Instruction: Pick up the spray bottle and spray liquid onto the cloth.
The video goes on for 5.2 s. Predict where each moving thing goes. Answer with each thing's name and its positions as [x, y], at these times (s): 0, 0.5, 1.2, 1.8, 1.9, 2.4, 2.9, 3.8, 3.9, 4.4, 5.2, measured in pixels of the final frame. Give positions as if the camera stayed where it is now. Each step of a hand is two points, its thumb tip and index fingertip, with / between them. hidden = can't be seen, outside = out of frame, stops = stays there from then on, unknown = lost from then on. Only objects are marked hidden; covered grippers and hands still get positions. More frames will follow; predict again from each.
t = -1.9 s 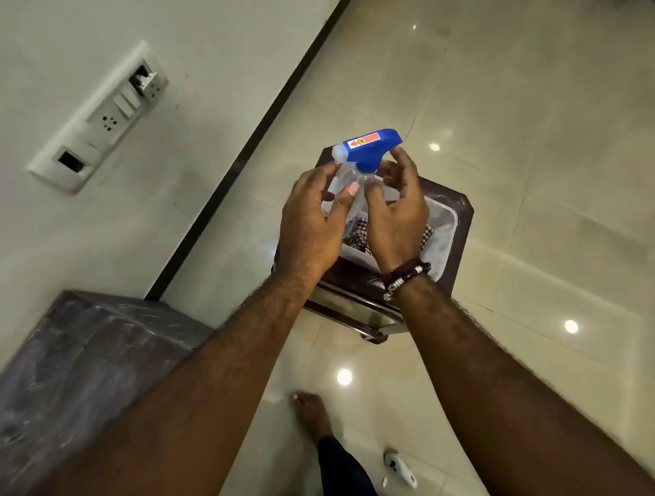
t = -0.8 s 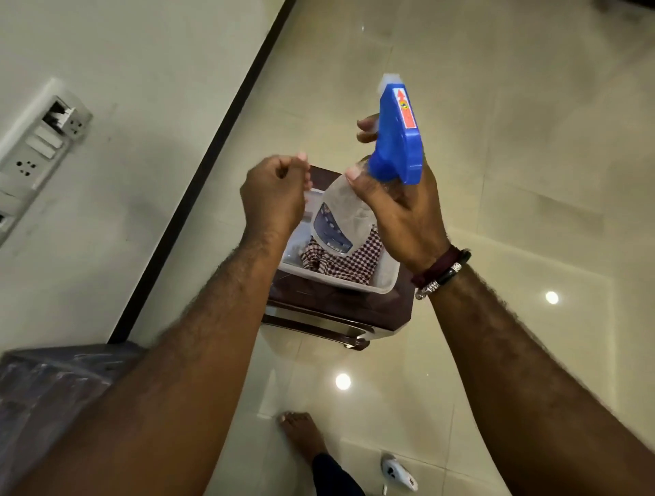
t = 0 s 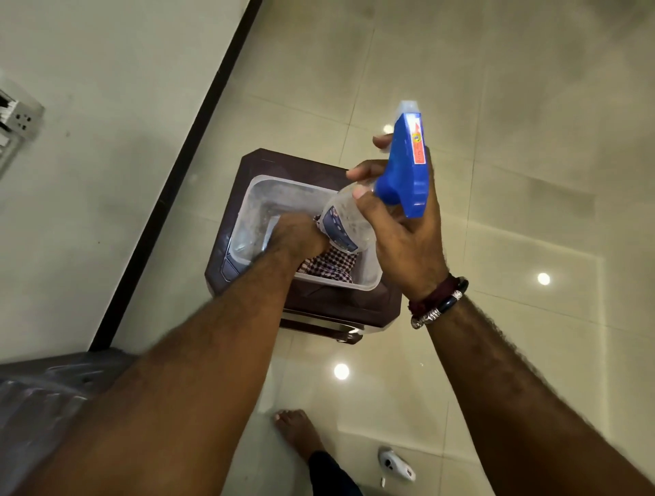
clear spray bottle with blue nozzle: [372, 197] [401, 143] [213, 220] [140, 383] [139, 393] outside outside [146, 462] [140, 464] [126, 425] [214, 268]
checkered cloth: [327, 258] [305, 216] outside outside outside outside outside outside outside outside outside
left hand: [331, 236]/[320, 236] [325, 201]/[319, 198] outside outside outside outside outside outside outside outside outside
right hand: [364, 186]/[385, 142] [377, 97]/[417, 44] outside outside outside outside outside outside outside outside outside

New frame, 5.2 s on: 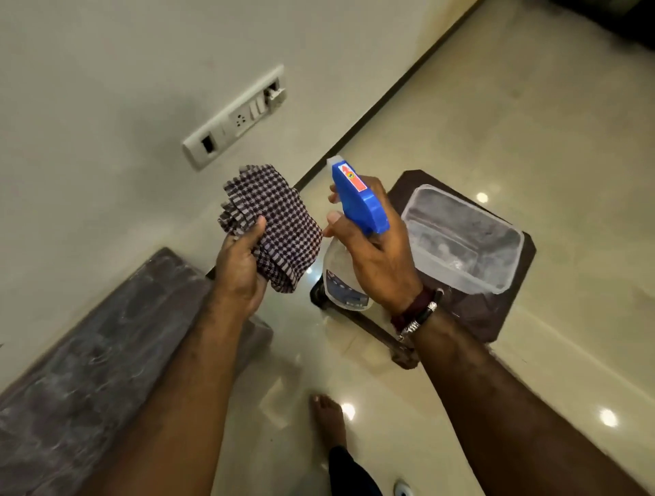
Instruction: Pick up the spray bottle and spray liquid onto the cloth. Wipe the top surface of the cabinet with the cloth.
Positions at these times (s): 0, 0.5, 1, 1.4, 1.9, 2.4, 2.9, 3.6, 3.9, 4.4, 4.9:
clear spray bottle with blue nozzle: [355, 243] [491, 204] [488, 239] [484, 248] [503, 237] [503, 237] [503, 237] hidden hidden hidden hidden
checkered cloth: [272, 225] [378, 174] [382, 185] [369, 189] [322, 211] [192, 256] [125, 337] [135, 281] [147, 296] [151, 294] [153, 294]
left hand: [267, 221]/[263, 212] [375, 172]/[376, 160] [382, 183]/[378, 173] [368, 185]/[366, 176] [315, 203]/[311, 193] [171, 252]/[182, 241] [89, 353]/[94, 338] [93, 353]/[73, 344] [104, 348]/[79, 336] [81, 352]/[49, 333] [71, 350]/[36, 334]
right hand: [334, 206]/[340, 184] [569, 136]/[594, 116] [532, 188]/[564, 181] [516, 199]/[564, 196] [400, 243]/[410, 227] [231, 252]/[243, 232] [126, 335]/[135, 314] [146, 291]/[125, 276] [136, 307]/[136, 278] [142, 303]/[135, 277] [143, 303]/[131, 281]

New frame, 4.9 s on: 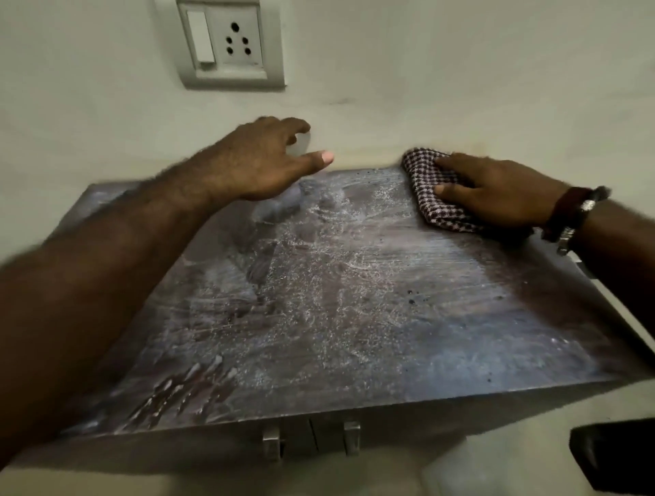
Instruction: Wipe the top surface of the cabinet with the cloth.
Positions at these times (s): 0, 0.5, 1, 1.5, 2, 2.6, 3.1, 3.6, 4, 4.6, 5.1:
checkered cloth: [448, 190] [447, 187] [457, 190] [457, 189] [440, 204] [431, 215] [467, 236] [478, 260] [482, 233] [509, 306] [524, 325]
left hand: [332, 152]/[309, 121] [297, 169]/[272, 143] [310, 196]/[280, 163] [311, 188]/[281, 157] [302, 192]/[273, 164] [320, 220]/[289, 178] [306, 263]/[278, 212] [293, 283]/[266, 224] [293, 286]/[266, 225] [280, 302]/[250, 232] [263, 330]/[243, 247]
right hand: [436, 186]/[434, 157] [430, 183]/[430, 159] [444, 187]/[445, 160] [444, 187]/[445, 160] [422, 202]/[421, 171] [414, 216]/[412, 181] [452, 239]/[448, 199] [469, 263]/[461, 215] [465, 236]/[464, 195] [512, 323]/[479, 252] [529, 340]/[493, 263]

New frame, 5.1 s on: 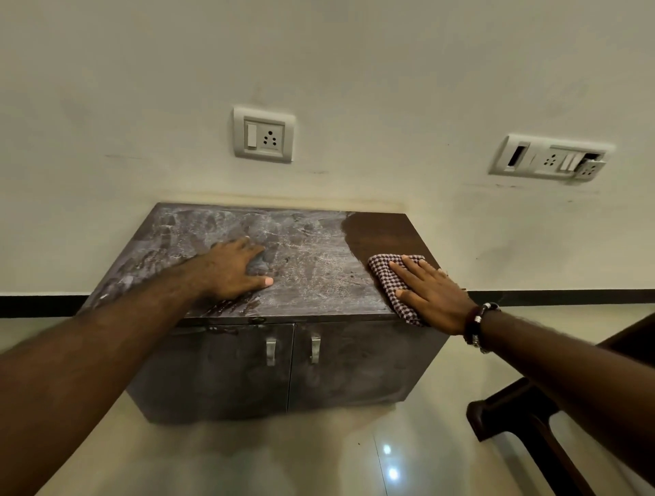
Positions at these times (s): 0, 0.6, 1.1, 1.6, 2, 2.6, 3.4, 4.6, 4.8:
checkered cloth: [403, 287] [372, 282] [344, 286] [336, 271] [337, 266] [333, 251] [339, 226] [309, 226] [295, 225]
left hand: [274, 280]/[262, 243] [274, 275]/[263, 238] [274, 275]/[263, 237] [273, 268]/[261, 234] [273, 259]/[260, 228] [268, 256]/[255, 226] [263, 241]/[249, 214] [247, 236]/[232, 213] [243, 235]/[229, 215]
right hand: [400, 288]/[394, 261] [353, 284]/[351, 257] [324, 285]/[326, 259] [313, 270]/[317, 247] [316, 264]/[320, 242] [315, 249]/[316, 230] [323, 225]/[327, 209] [292, 224]/[299, 208] [278, 223]/[283, 208]

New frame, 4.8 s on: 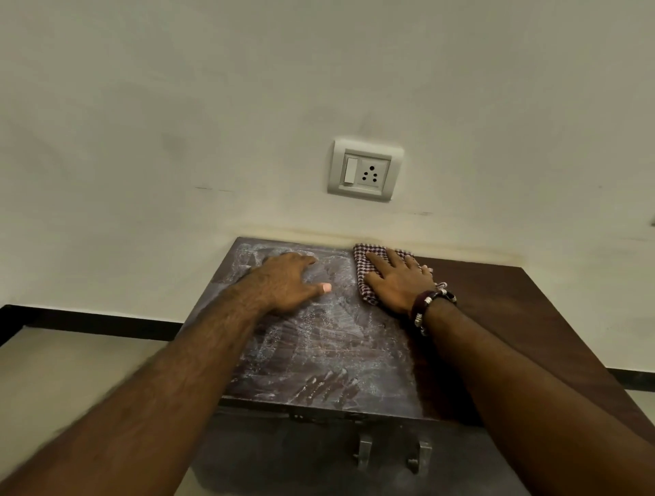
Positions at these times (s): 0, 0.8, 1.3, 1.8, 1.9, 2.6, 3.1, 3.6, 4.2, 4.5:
checkered cloth: [386, 274] [385, 280] [382, 300] [380, 320] [381, 320] [382, 350] [379, 362] [348, 361] [336, 328] [338, 314]
left hand: [331, 286]/[312, 257] [327, 290]/[311, 261] [321, 295]/[307, 268] [316, 306]/[302, 275] [315, 308]/[303, 276] [315, 347]/[304, 293] [311, 354]/[297, 299] [299, 343]/[290, 292] [298, 320]/[283, 279] [303, 300]/[289, 264]
right hand: [368, 272]/[371, 251] [365, 278]/[367, 256] [362, 297]/[362, 269] [355, 317]/[362, 286] [352, 318]/[358, 287] [358, 347]/[361, 308] [342, 359]/[350, 315] [317, 359]/[327, 317] [300, 324]/[316, 293] [306, 311]/[319, 282]

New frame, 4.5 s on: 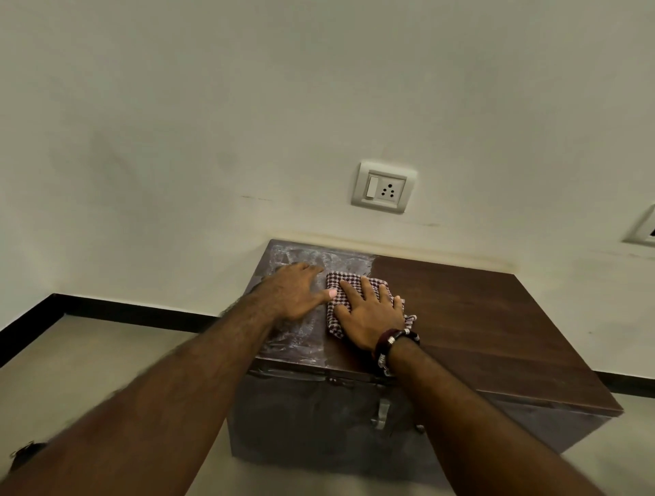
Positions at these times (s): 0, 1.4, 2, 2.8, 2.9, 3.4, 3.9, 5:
checkered cloth: [361, 305] [354, 266] [334, 263] [320, 272] [318, 274] [316, 296] [315, 318] [273, 331]
left hand: [336, 290]/[322, 263] [310, 267]/[294, 250] [309, 266]/[293, 248] [283, 265]/[282, 255] [285, 268]/[284, 257] [278, 264]/[279, 258] [278, 279]/[278, 265] [256, 274]/[257, 264]
right hand: [336, 301]/[345, 279] [340, 265]/[343, 249] [314, 263]/[322, 247] [300, 270]/[307, 252] [297, 274]/[303, 255] [293, 297]/[298, 273] [287, 318]/[295, 289] [240, 331]/[252, 300]

